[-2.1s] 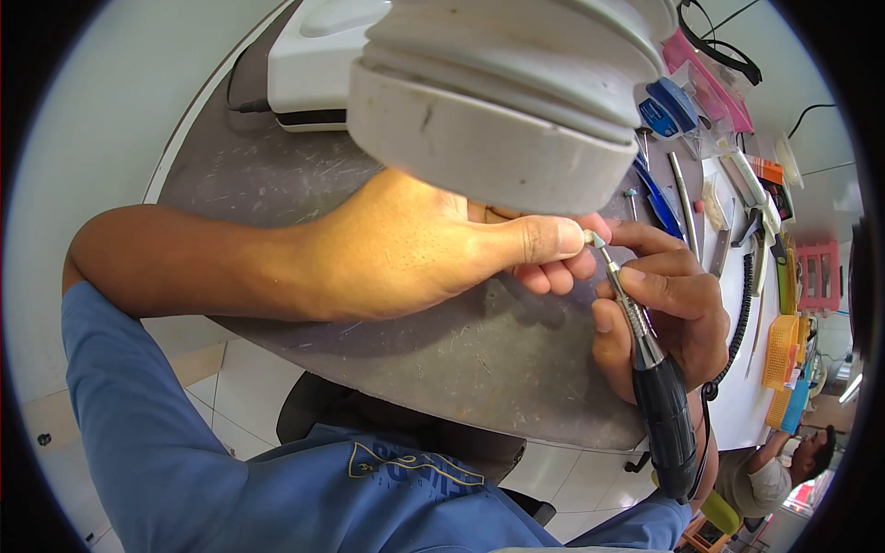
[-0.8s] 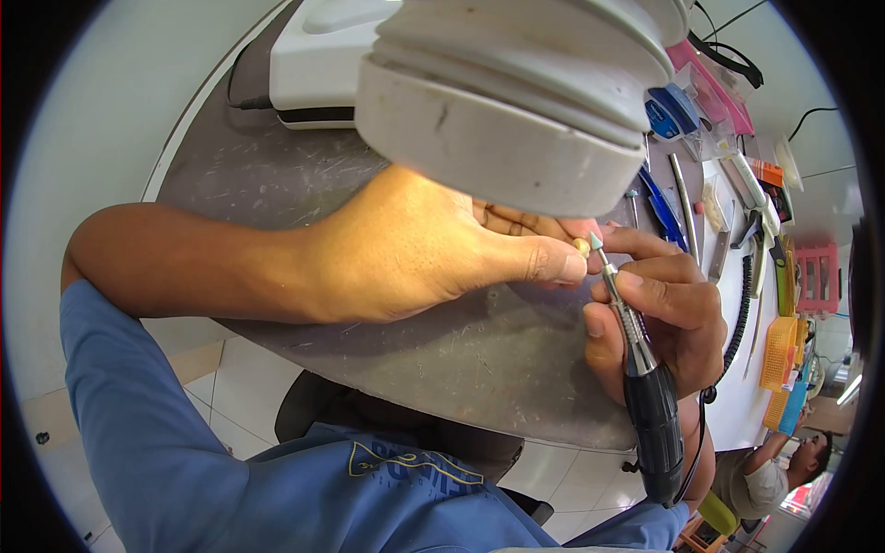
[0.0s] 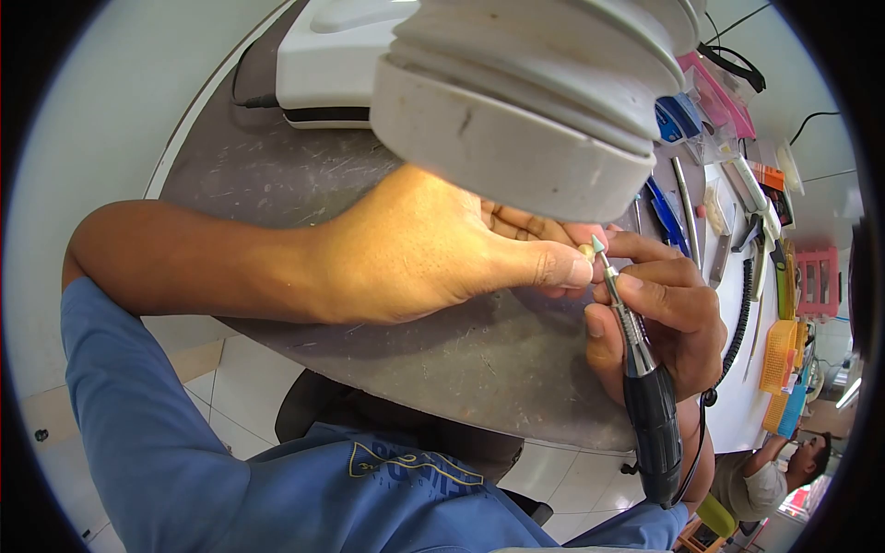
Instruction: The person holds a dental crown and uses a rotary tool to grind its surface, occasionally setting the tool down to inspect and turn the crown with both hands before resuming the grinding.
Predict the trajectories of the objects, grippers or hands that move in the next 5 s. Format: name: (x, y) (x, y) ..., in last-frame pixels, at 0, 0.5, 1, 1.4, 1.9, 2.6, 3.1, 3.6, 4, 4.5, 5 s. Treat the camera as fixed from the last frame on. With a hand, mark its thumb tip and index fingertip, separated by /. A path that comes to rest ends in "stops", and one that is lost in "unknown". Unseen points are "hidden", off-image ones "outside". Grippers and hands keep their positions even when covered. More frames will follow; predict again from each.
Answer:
black and silver rotary tool: (646, 379) (645, 379) (658, 379) (666, 371) (658, 381) (647, 388) stops
left hand: (588, 268)/(590, 246) (589, 269)/(592, 247) (586, 266)/(591, 247) (588, 246)/(601, 234) (583, 257)/(594, 241) stops
right hand: (579, 307)/(626, 280) (586, 310)/(626, 280) (588, 302)/(642, 276) (611, 304)/(652, 270) (589, 307)/(635, 285) (576, 317)/(621, 292) (576, 311)/(621, 290) (574, 311)/(619, 290) (573, 311)/(616, 289) (576, 309)/(618, 287) (579, 308)/(621, 287)

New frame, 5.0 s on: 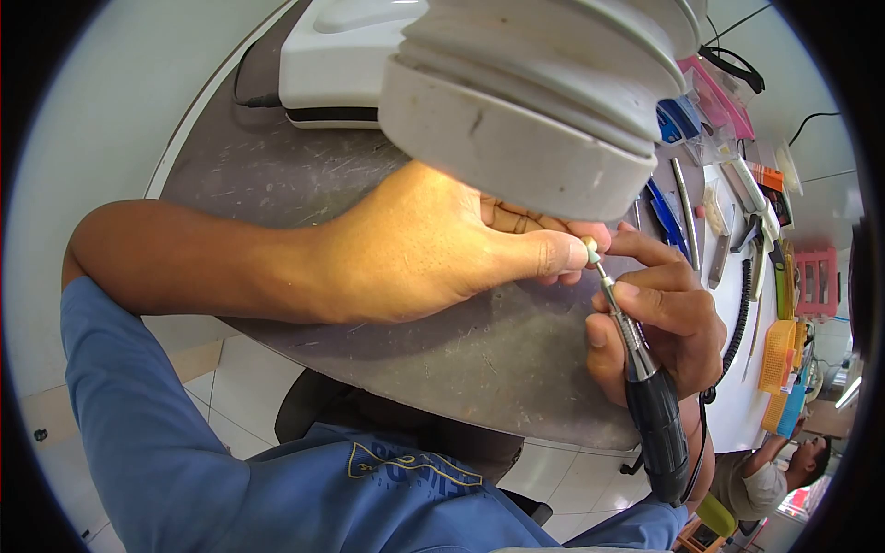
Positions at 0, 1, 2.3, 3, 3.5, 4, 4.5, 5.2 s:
black and silver rotary tool: (647, 384) (650, 380) (643, 382) (645, 382) (642, 381) (638, 383) (639, 383) (665, 369)
right hand: (580, 306)/(622, 284) (580, 309)/(623, 283) (574, 300)/(624, 278) (576, 301)/(627, 278) (573, 297)/(620, 274) (570, 301)/(616, 280) (573, 300)/(618, 278) (601, 294)/(651, 271)

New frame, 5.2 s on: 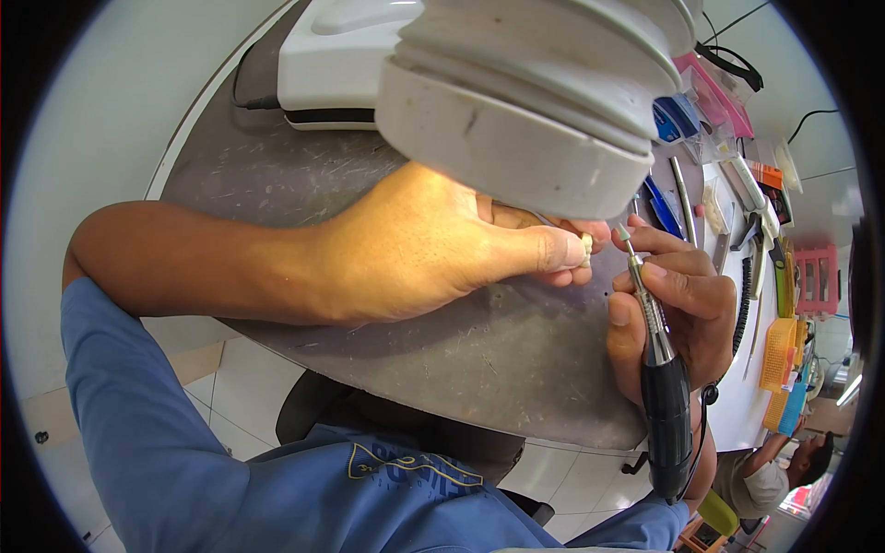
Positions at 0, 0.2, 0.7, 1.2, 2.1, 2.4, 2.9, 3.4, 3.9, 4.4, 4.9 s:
small ivory dental crown: (586, 247) (588, 245) (590, 239) (591, 242) (598, 238) (602, 234) (601, 237) (592, 238) (587, 248) stops
black and silver rotary tool: (664, 369) (673, 367) (674, 374) (668, 378) (642, 392) (643, 394) (643, 393) (666, 381) (661, 380) (651, 385) (647, 385)
left hand: (584, 247)/(592, 236) (584, 237)/(585, 232) (583, 213)/(591, 225) (578, 218)/(589, 225) (574, 224)/(589, 231) (574, 224)/(591, 221) (579, 223)/(594, 220) (582, 239)/(591, 215) (577, 259)/(586, 231) (581, 261)/(579, 232) (587, 258)/(584, 237)
right hand: (600, 295)/(650, 271) (607, 297)/(656, 270) (607, 304)/(657, 278) (601, 308)/(653, 287) (569, 329)/(629, 310) (569, 332)/(628, 311) (569, 330)/(634, 306) (595, 323)/(655, 300) (596, 319)/(646, 289) (591, 321)/(634, 288) (585, 313)/(630, 285)

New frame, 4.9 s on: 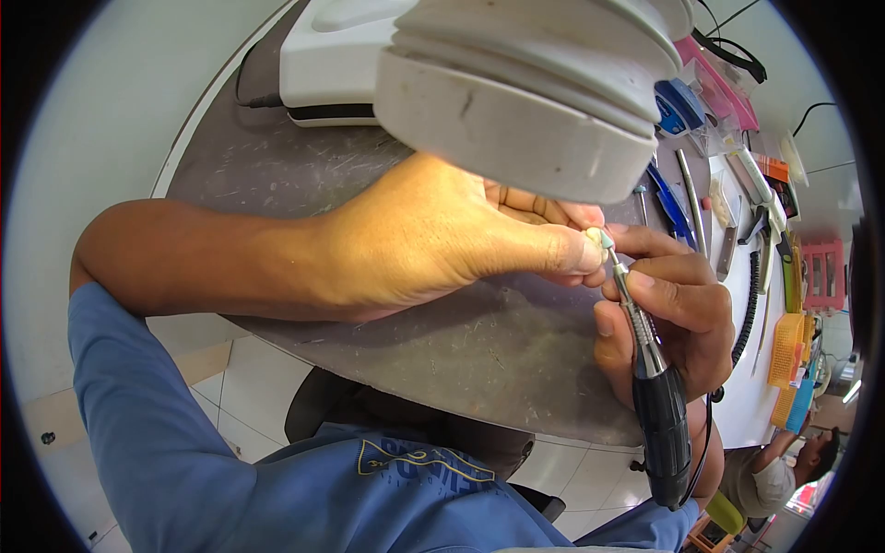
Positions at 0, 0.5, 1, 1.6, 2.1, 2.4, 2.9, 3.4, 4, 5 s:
small ivory dental crown: (596, 241) (596, 243) (597, 241) (598, 242) (599, 236) (606, 246) (605, 260) (587, 267) (600, 254) (605, 256)
black and silver rotary tool: (655, 379) (652, 380) (653, 379) (653, 380) (700, 355) (684, 355) (668, 367) (648, 376) (665, 357) (671, 355)
left hand: (594, 250)/(591, 229) (595, 250)/(589, 233) (595, 250)/(589, 233) (598, 251)/(592, 235) (598, 236)/(603, 220) (599, 236)/(601, 226) (602, 242)/(603, 243) (596, 242)/(587, 258) (589, 251)/(598, 238) (597, 254)/(601, 241)
right hand: (593, 306)/(638, 277) (576, 307)/(634, 280) (578, 306)/(635, 278) (581, 307)/(634, 280) (637, 273)/(665, 245) (612, 263)/(656, 241) (602, 267)/(644, 254) (587, 285)/(623, 275) (598, 274)/(643, 262) (602, 275)/(651, 262)

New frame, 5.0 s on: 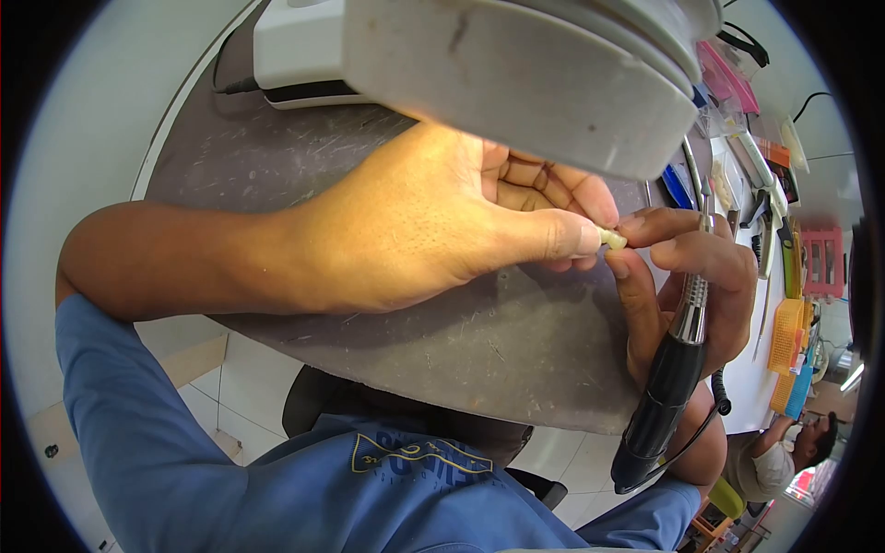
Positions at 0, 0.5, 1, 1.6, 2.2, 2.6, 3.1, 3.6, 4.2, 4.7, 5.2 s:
black and silver rotary tool: (683, 347) (706, 362) (680, 370) (668, 371) (664, 374) (662, 373) (660, 373) (659, 375) (657, 375) (657, 376) (718, 329)
right hand: (608, 260)/(662, 247) (648, 344)/(671, 253) (612, 298)/(669, 275) (604, 304)/(653, 273) (600, 308)/(649, 277) (602, 305)/(647, 275) (599, 303)/(647, 273) (599, 304)/(644, 273) (599, 304)/(641, 275) (597, 305)/(641, 276) (668, 274)/(680, 218)

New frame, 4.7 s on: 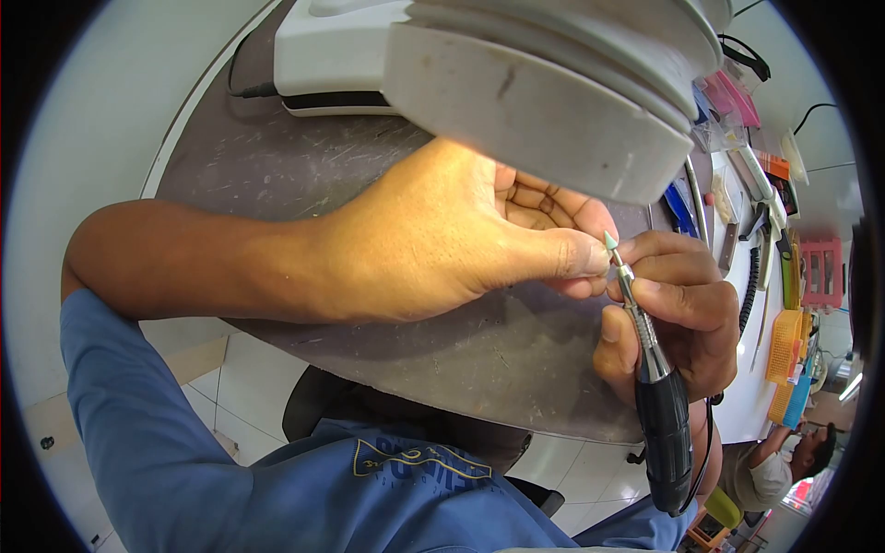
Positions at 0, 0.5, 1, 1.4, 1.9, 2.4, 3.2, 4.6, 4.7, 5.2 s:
small ivory dental crown: (608, 253) (614, 247) (606, 274) (601, 258) (615, 253) (616, 255) (625, 259) stops
black and silver rotary tool: (657, 380) (714, 336) (704, 313) (697, 328) (691, 340) (690, 342) (694, 373) (685, 378) stops
left hand: (605, 255)/(607, 245) (617, 247)/(613, 239) (611, 282)/(592, 260) (617, 237)/(599, 232) (619, 255)/(623, 240) (616, 253)/(619, 243) (614, 248)/(612, 248) (616, 250)/(614, 250) unknown
right hand: (601, 314)/(643, 287) (668, 284)/(680, 232) (616, 275)/(645, 230) (607, 273)/(648, 240) (607, 271)/(658, 254) (606, 273)/(659, 254) (642, 329)/(684, 288) (621, 329)/(673, 293) (619, 331)/(672, 294) (617, 322)/(671, 290)

